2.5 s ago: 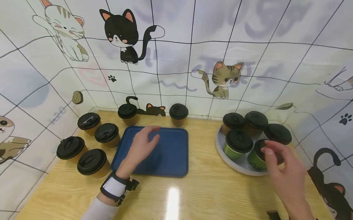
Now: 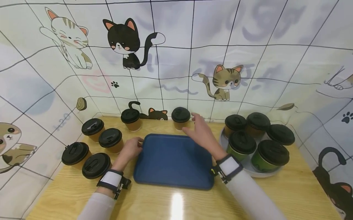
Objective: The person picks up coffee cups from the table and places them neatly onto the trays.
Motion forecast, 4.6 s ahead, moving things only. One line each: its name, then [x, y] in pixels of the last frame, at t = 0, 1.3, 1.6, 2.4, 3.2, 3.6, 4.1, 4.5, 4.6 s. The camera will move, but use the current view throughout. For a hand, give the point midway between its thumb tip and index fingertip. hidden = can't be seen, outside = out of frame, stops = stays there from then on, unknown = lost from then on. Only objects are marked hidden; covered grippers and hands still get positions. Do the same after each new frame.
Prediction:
brown coffee cup with black lid: [181, 118] [193, 121] [199, 131] [201, 137] stops
left hand: [144, 145] [144, 146] [144, 145] [144, 145] [144, 145] [144, 145] [137, 133] [130, 121] [130, 120]
right hand: [189, 121] [195, 119] [200, 128] [207, 135] [216, 170] stops

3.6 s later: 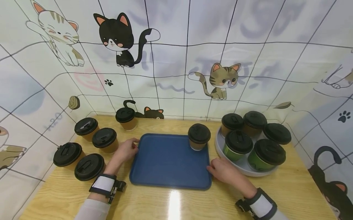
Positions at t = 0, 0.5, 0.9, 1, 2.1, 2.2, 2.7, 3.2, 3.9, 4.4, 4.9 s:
brown coffee cup with black lid: [126, 119] [126, 119] [126, 119] [126, 117] [126, 116] [127, 115] [141, 112] [149, 115] [172, 130] [175, 135] [176, 136]
left hand: [139, 145] [132, 133] [125, 121] [125, 119] [130, 116] [130, 115] [147, 112] [156, 115] [177, 130] [180, 135] [179, 137]

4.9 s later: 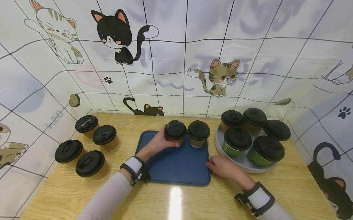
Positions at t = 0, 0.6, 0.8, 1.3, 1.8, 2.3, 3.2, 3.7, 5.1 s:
brown coffee cup with black lid: [93, 166] [93, 166] [93, 166] [93, 166] [93, 166] [93, 166] [93, 166] [93, 163] [137, 129]
left hand: [179, 134] [180, 134] [179, 136] [164, 132] [141, 133] [89, 139] [76, 164] [93, 159] [137, 126]

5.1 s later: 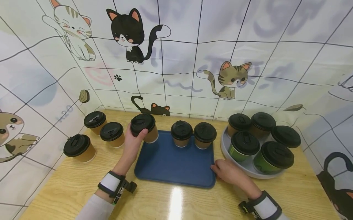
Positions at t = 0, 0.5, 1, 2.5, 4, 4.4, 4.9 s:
brown coffee cup with black lid: [145, 128] [152, 128] [158, 130] stops
left hand: [145, 124] [152, 124] [158, 127] [127, 133] [111, 135] [114, 133] [116, 131]

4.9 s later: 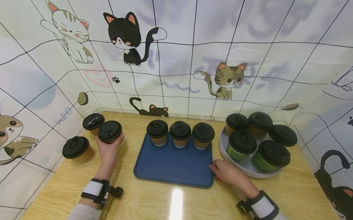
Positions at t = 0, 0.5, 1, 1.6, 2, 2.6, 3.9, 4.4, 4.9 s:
brown coffee cup with black lid: [111, 134] [117, 127] [128, 124] [159, 131] [177, 138] [195, 153] [200, 159] stops
left hand: [114, 133] [121, 126] [134, 123] [165, 131] [183, 140] [200, 154] [200, 160] [181, 158] [154, 150]

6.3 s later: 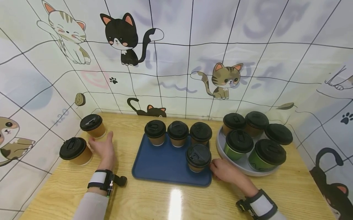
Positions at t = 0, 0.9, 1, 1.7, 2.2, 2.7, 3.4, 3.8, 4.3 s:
brown coffee cup with black lid: [93, 126] [93, 125] [93, 125] [94, 124] [100, 115] [109, 113] [123, 110] [134, 116] [147, 128]
left hand: [102, 133] [94, 125] [94, 125] [96, 122] [102, 114] [113, 111] [130, 109] [140, 117] [152, 128]

